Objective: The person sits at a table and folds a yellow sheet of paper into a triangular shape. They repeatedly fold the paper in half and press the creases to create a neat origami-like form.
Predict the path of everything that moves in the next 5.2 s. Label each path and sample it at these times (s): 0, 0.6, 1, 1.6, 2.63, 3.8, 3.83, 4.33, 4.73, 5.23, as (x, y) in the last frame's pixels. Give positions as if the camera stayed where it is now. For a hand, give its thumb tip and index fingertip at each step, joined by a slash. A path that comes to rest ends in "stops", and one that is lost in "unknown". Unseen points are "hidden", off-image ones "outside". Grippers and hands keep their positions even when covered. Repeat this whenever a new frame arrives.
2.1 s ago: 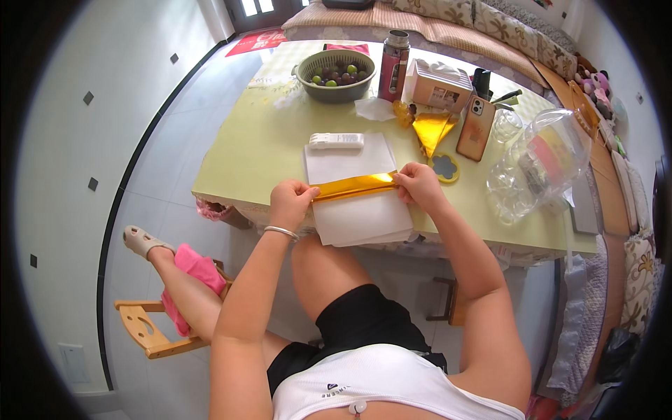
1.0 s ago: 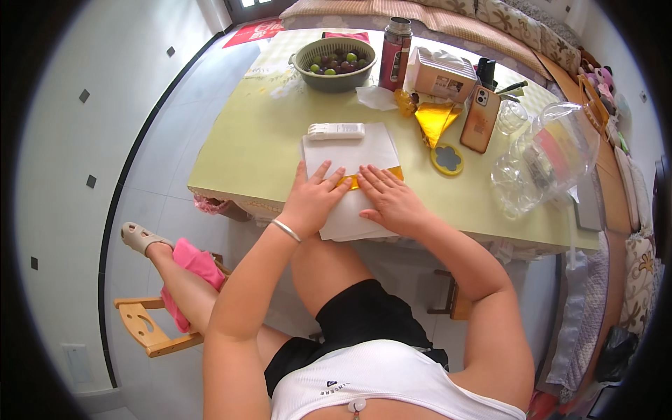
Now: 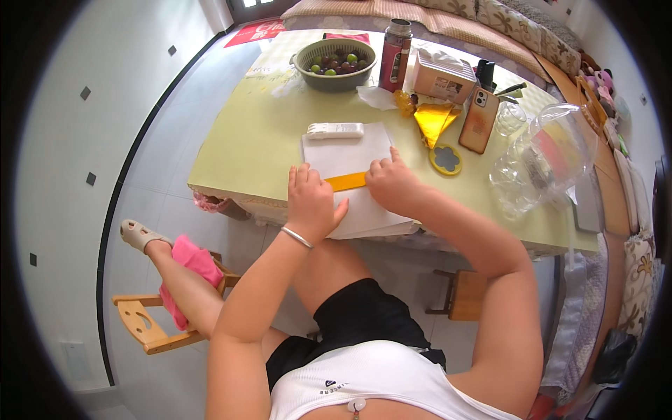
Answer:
gold foil paper sheet with white back: (350, 182) (364, 177) (364, 175) (355, 139) (350, 177) (344, 175) (344, 175) (339, 176) (346, 170) (345, 167)
left hand: (343, 201)/(324, 186) (354, 185)/(350, 187) (353, 186)/(348, 187) (331, 141)/(333, 144) (367, 230)/(369, 202) (325, 200)/(321, 196) (323, 198)/(320, 194) (317, 190)/(306, 176) (361, 197)/(333, 161) (338, 179)/(323, 156)
right hand: (379, 187)/(380, 178) (380, 180)/(377, 174) (388, 178)/(385, 172) (389, 156)/(408, 117) (382, 232)/(373, 200) (375, 178)/(378, 174) (374, 176)/(377, 172) (358, 157)/(367, 156) (359, 153)/(366, 151) (362, 152)/(368, 154)

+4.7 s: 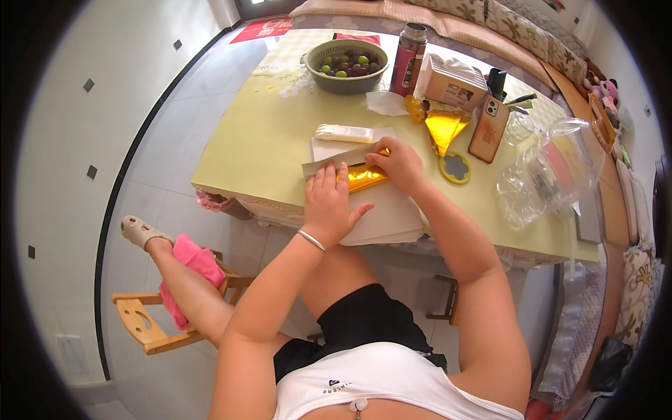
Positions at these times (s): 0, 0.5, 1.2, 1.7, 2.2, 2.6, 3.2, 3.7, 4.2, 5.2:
gold foil paper sheet with white back: (355, 174) (354, 171) (353, 168) (353, 167) (348, 168) (351, 170) (358, 184) (354, 180) (352, 179) (350, 192)
left hand: (369, 203)/(343, 166) (347, 184)/(332, 160) (373, 203)/(347, 165) (373, 203)/(358, 168) (370, 202)/(359, 169) (367, 210)/(347, 171) (352, 206)/(349, 197) (370, 206)/(365, 201) (362, 199)/(356, 204) (318, 213)/(326, 203)
right hand: (368, 157)/(376, 156) (371, 156)/(377, 159) (382, 150)/(387, 151) (383, 149)/(387, 150) (370, 169)/(371, 151) (367, 207)/(376, 162) (389, 218)/(396, 195) (388, 197)/(392, 193) (381, 201)/(382, 177) (386, 245)/(367, 214)

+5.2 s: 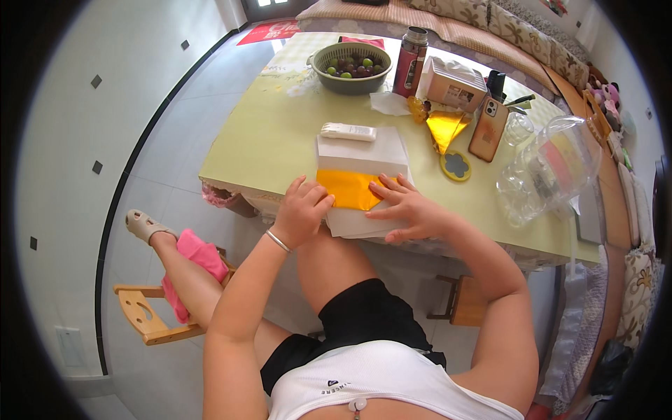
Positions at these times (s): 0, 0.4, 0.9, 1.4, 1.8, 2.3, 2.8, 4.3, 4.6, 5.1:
gold foil paper sheet with white back: (353, 187) (358, 188) (356, 188) (355, 187) (355, 189) (355, 187) (364, 190) stops
left hand: (321, 207)/(329, 197) (349, 210)/(349, 206) (334, 195)/(330, 176) (337, 191)/(332, 172) (344, 214)/(345, 197) (342, 201)/(336, 197) (345, 191)/(338, 170) (364, 230)/(369, 196) (361, 240)/(372, 204) (361, 243)/(365, 204)
right hand: (387, 239)/(369, 208) (373, 203)/(376, 196) (361, 203)/(371, 204) (363, 199)/(357, 182) (363, 201)/(355, 182) (358, 202)/(355, 179) (381, 170)/(360, 145) (378, 199)/(376, 168) (374, 209)/(376, 166) (381, 211)/(381, 169)

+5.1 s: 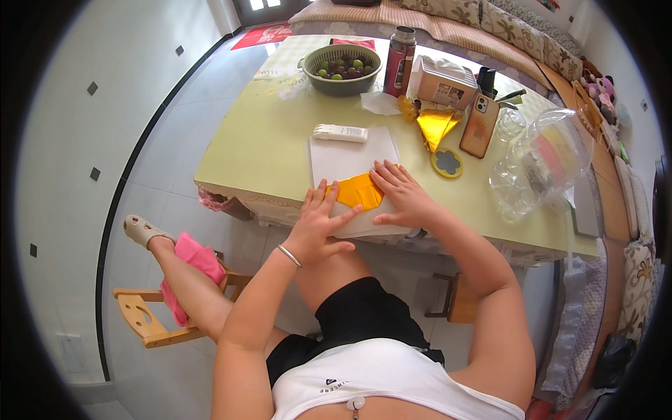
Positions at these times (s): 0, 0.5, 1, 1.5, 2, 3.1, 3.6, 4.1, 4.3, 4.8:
gold foil paper sheet with white back: (358, 191) (360, 197) (348, 182) (331, 186) (342, 184) (439, 128) stops
gold foil paper sheet with white back: (351, 160) (351, 160) (351, 160) (351, 160) (351, 160) (351, 160) (351, 160) (357, 182) (358, 177) (352, 166)
left hand: (355, 242)/(357, 203) (342, 215)/(340, 192) (309, 193)/(305, 191) (295, 200)/(292, 195) (305, 202)/(304, 198) (350, 215)/(347, 206) (354, 238)/(355, 213) (339, 214)/(338, 200) (329, 198)/(333, 195) (323, 192)/(322, 188)
right hand: (374, 210)/(374, 169) (377, 217)/(378, 179) (385, 187)/(389, 183) (376, 183)/(372, 177) (381, 180)/(380, 181) (444, 129)/(445, 130) (416, 150)/(416, 137) (391, 222)/(386, 212) (392, 212)/(392, 207) (386, 176)/(391, 176)

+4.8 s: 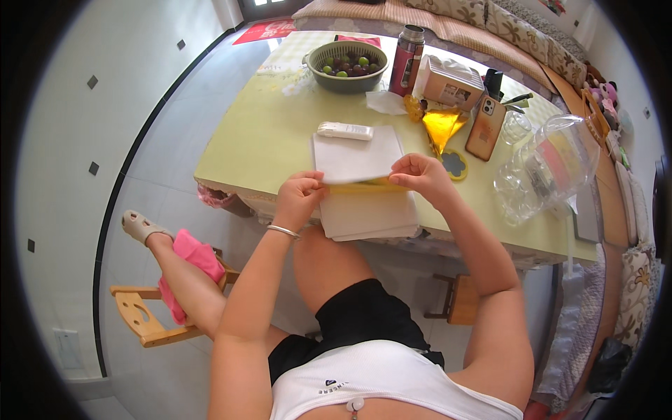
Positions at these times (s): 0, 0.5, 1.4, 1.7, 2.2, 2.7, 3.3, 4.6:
gold foil paper sheet with white back: (357, 166) (360, 170) (359, 167) (361, 171) (359, 171) (358, 173) (361, 182) (352, 185)
left hand: (326, 191)/(326, 187) (321, 184)/(314, 189) (355, 217)/(358, 178) (338, 215)/(328, 177) (320, 173)/(316, 158) (318, 171)/(318, 172) (320, 188)/(312, 190) (312, 208)/(322, 183)
right hand: (391, 177)/(396, 176) (396, 168)/(407, 175) (371, 196)/(373, 163) (390, 209)/(396, 177) (397, 168)/(403, 150) (401, 160)/(400, 165) (401, 176)/(405, 182) (396, 190)/(391, 180)

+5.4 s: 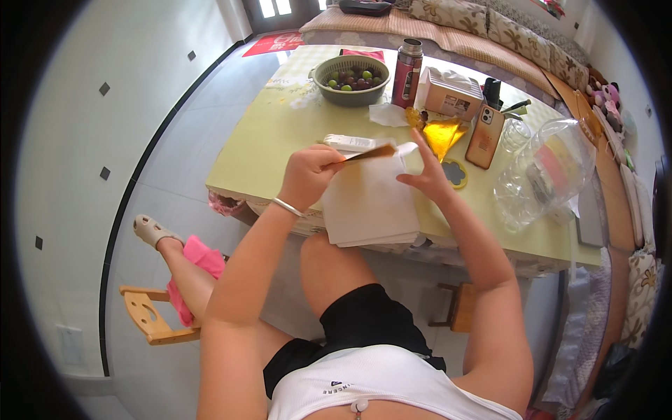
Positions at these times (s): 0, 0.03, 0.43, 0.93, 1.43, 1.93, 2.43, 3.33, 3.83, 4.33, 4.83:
gold foil paper sheet with white back: (364, 154) (369, 159) (351, 206) (361, 195) (360, 188) (360, 187) (361, 182) (363, 178) (361, 184) (357, 187) (352, 180)
left hand: (338, 168)/(340, 163) (336, 169)/(339, 163) (335, 190)/(346, 189) (353, 231)/(348, 214) (346, 204)/(342, 203) (340, 203)/(335, 202) (338, 184)/(330, 174) (377, 221)/(370, 183) (346, 233)/(339, 189) (368, 220)/(366, 211) (365, 198)/(359, 203)
right hand: (397, 177)/(411, 132) (395, 179)/(408, 133) (393, 218)/(380, 214) (391, 218)/(391, 216) (382, 191)/(386, 189) (384, 187)/(385, 183) (387, 167)/(396, 166) (395, 166)/(399, 148) (390, 214)/(395, 181) (390, 216)/(391, 213) (383, 199)/(385, 182)

